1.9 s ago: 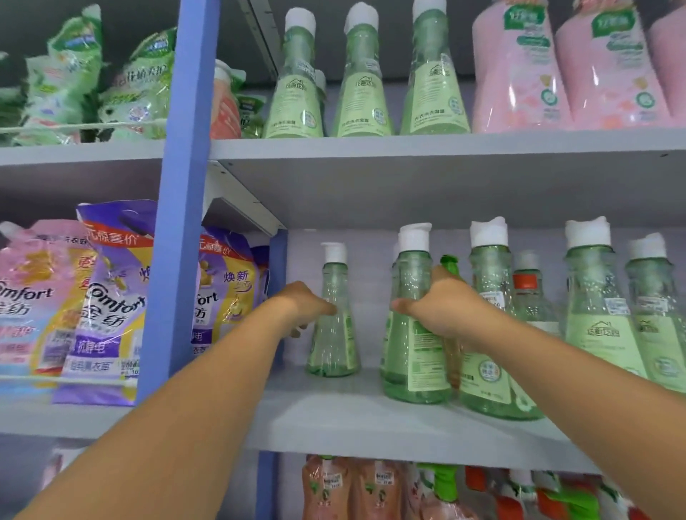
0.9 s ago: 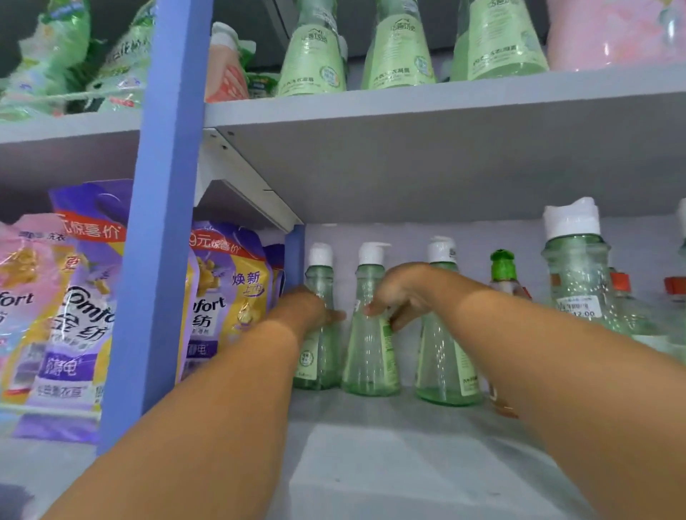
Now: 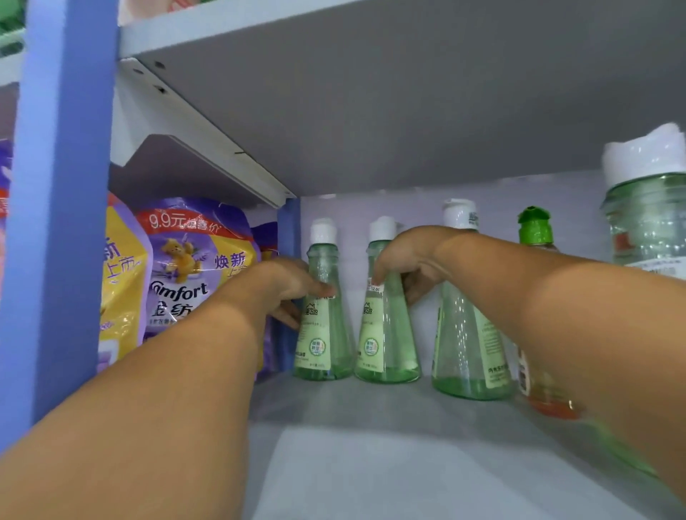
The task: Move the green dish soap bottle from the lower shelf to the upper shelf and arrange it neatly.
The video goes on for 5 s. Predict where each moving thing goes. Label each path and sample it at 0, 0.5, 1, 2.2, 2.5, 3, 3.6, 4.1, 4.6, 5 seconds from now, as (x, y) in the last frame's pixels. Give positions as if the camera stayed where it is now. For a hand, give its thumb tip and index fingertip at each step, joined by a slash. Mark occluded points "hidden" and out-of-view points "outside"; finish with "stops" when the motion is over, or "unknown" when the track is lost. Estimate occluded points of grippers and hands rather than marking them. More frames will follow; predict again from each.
green conical soap bottle with white cap: (323, 309) (318, 309) (318, 309) (327, 290) stops
green conical soap bottle with white cap: (385, 309) (380, 310) (381, 311) (389, 289) stops
green conical soap bottle with white cap: (469, 316) (469, 316) (469, 316) (472, 311) (372, 316) (306, 317) (292, 315) (291, 316) (293, 316) (295, 302)
green conical soap bottle with white cap: (659, 295) (659, 295) (659, 295) outside (573, 324) (399, 314) (371, 315) (370, 314) (368, 316) (381, 309)
left hand: (337, 296)/(325, 286) (331, 285)/(322, 285) (338, 285)/(320, 290) (498, 286)/(463, 273) (392, 284)/(387, 272) (338, 283)/(309, 289) (305, 283)/(302, 285) (311, 284)/(302, 286) (319, 283)/(282, 266) (526, 220)/(516, 217)
right hand: (370, 285)/(380, 277) (364, 281)/(372, 280) (366, 281)/(373, 280) (628, 218)/(681, 227) (525, 256)/(539, 258) (390, 274)/(390, 280) (348, 296)/(358, 281) (355, 297)/(362, 290) (356, 297)/(360, 293) (667, 196)/(660, 190)

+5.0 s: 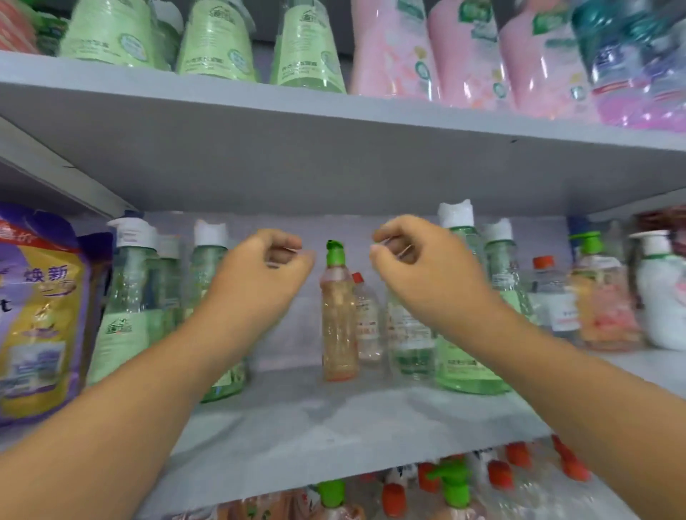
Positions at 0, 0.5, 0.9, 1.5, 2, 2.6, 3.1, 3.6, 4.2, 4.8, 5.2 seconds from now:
green conical soap bottle with white cap: (468, 316) (472, 312) (377, 319) (301, 316) (293, 316) hidden hidden (286, 315) (280, 316) hidden hidden
green conical soap bottle with white cap: (507, 289) (507, 289) (514, 304) (457, 292) (370, 318) (297, 317) (275, 323) (191, 333) (182, 334) (286, 321) (287, 316)
left hand: (312, 254)/(305, 252) (496, 313)/(452, 281) (396, 322)/(364, 297) (319, 321)/(279, 295) (311, 321)/(270, 295) (218, 253)/(215, 241) (290, 283)/(268, 267) (189, 286)/(189, 268) (190, 314)/(167, 271) (294, 314)/(280, 300) (297, 308)/(264, 278)
right hand: (370, 247)/(370, 243) (499, 243)/(494, 262) (491, 288)/(505, 293) (443, 268)/(437, 261) (353, 296)/(352, 290) (280, 305)/(290, 304) (275, 306)/(265, 309) (281, 282)/(312, 290) (266, 316)/(281, 305) (287, 243)/(286, 273) (375, 224)/(378, 221)

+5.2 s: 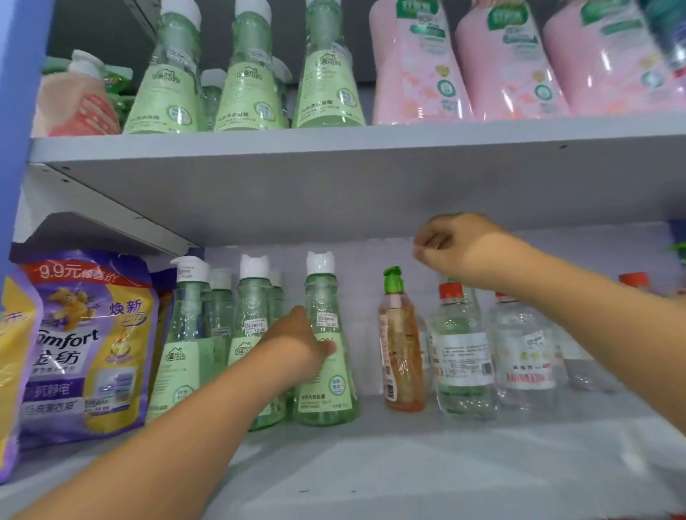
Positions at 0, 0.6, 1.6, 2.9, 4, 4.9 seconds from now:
green conical soap bottle with white cap: (457, 282) (457, 282) (469, 332) (226, 356) (163, 360) (157, 354)
pink soap bottle with green pump: (401, 348) (401, 348) (401, 348) (463, 348) (381, 353) (379, 359)
clear bottle with red cap: (462, 354) (461, 357) (542, 339) stops
clear bottle with red cap: (522, 354) (561, 347) (670, 344) (607, 342) stops
left hand: (334, 338)/(304, 307) (492, 319)/(438, 310) (488, 313)/(454, 281) (240, 318)/(218, 258) (172, 392)/(145, 360) (403, 339)/(365, 340)
right hand: (409, 248)/(413, 245) (513, 332)/(528, 315) (614, 326)/(634, 280) (447, 331)/(444, 320) (370, 359)/(365, 337) (622, 272)/(624, 253)

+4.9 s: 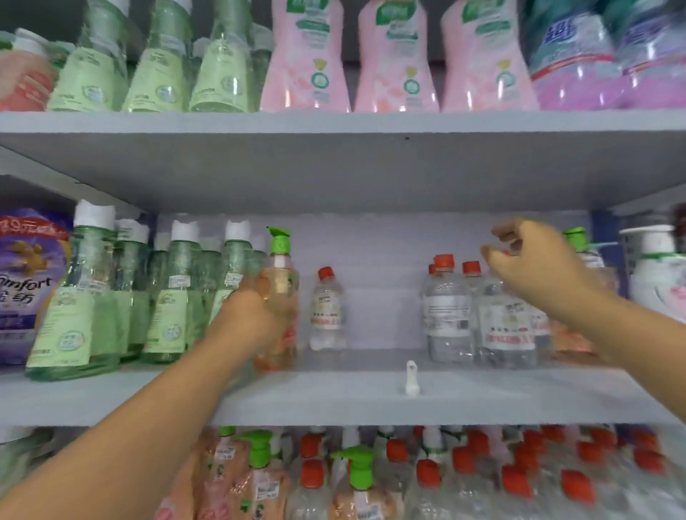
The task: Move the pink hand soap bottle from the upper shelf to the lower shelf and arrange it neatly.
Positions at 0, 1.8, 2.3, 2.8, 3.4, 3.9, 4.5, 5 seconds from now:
pink soap bottle with green pump: (278, 313) (231, 310) outside (144, 518) outside outside outside outside
pink soap bottle with green pump: (584, 306) hidden outside outside outside (192, 514) stops
pink soap bottle with green pump: (362, 502) (362, 502) (362, 502) (362, 502) (362, 502) (362, 502) outside outside
left hand: (296, 298)/(270, 298) (251, 353)/(237, 315) outside outside outside outside outside (119, 519)/(132, 503)

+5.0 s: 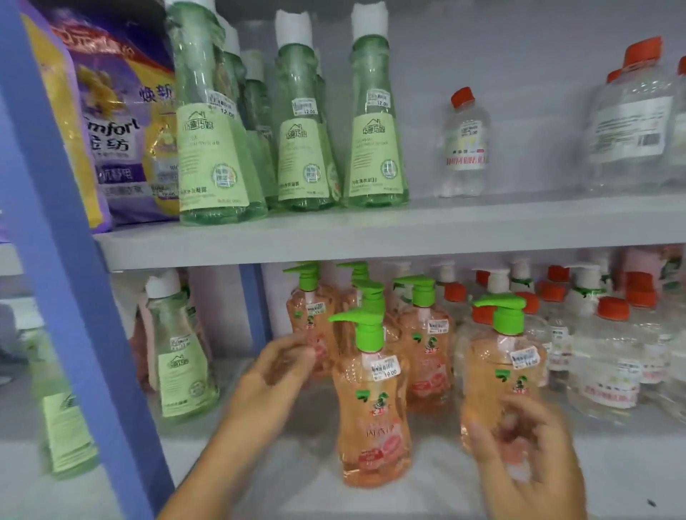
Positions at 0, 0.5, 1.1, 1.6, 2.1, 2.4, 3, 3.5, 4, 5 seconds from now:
pink soap bottle with green pump: (371, 407) (372, 409) (311, 381) (311, 354) (312, 349) (310, 348) (310, 347) (297, 330) stops
pink soap bottle with green pump: (375, 322) (375, 322) (375, 322) (366, 361) (360, 345) (359, 334) (354, 329) (346, 311) stops
pink soap bottle with green pump: (311, 327) (312, 327) (297, 301) (297, 301) (297, 301) (297, 301) (297, 301) hidden hidden hidden
pink soap bottle with green pump: (426, 352) (426, 352) (426, 352) (426, 352) (426, 352) (426, 352) (426, 352) (417, 349) (332, 378) (307, 366)
pink soap bottle with green pump: (504, 386) (494, 391) (494, 391) (494, 391) (494, 391) (494, 391) (494, 391) (500, 388) (431, 387) (368, 343)
left hand: (320, 354)/(312, 343) (324, 317)/(318, 320) (322, 394)/(298, 343) (307, 356)/(309, 343) (314, 364)/(308, 342) (309, 358)/(315, 344) (321, 357)/(311, 350) (438, 367)/(410, 334) (367, 402)/(325, 354) (313, 398)/(299, 367)
right hand: (459, 430)/(487, 388) (340, 446)/(366, 373) (382, 324)/(384, 302) (363, 335)/(358, 270) (376, 312)/(358, 264) (376, 301)/(359, 249) (361, 312)/(351, 250) (470, 394)/(513, 333) (403, 403)/(455, 332) (354, 378)/(374, 336)

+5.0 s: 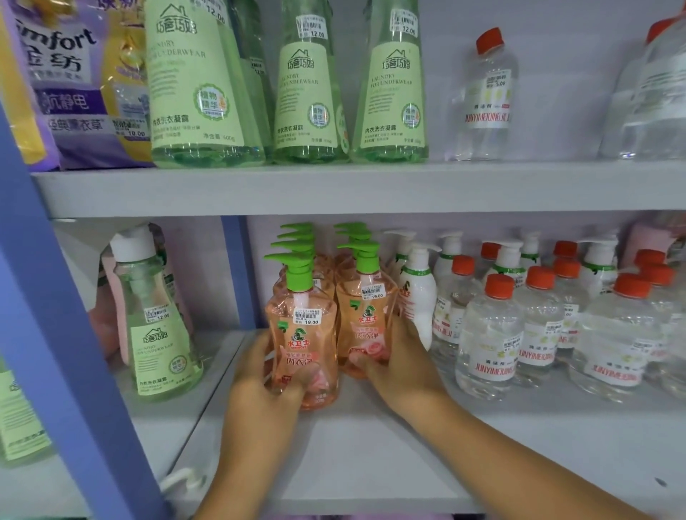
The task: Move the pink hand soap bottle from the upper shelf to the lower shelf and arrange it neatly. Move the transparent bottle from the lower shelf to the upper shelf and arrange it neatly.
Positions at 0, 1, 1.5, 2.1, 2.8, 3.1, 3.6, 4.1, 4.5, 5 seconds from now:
clear bottle with red cap: (616, 341) (616, 341) (616, 341) (616, 341) (616, 341) (616, 341) (616, 341) outside (555, 365) (512, 360)
clear bottle with red cap: outside outside outside outside outside outside outside outside outside (606, 376)
left hand: (309, 375)/(295, 342) (310, 359)/(296, 335) (311, 367)/(294, 337) (314, 365)/(294, 334) (470, 419)/(382, 357) outside/(646, 348) outside outside outside/(645, 315) (644, 355)/(542, 312)
right hand: (353, 354)/(374, 310) (359, 349)/(373, 317) (364, 345)/(372, 319) (361, 349)/(367, 322) (544, 412)/(548, 365) outside outside outside outside outside/(675, 348)

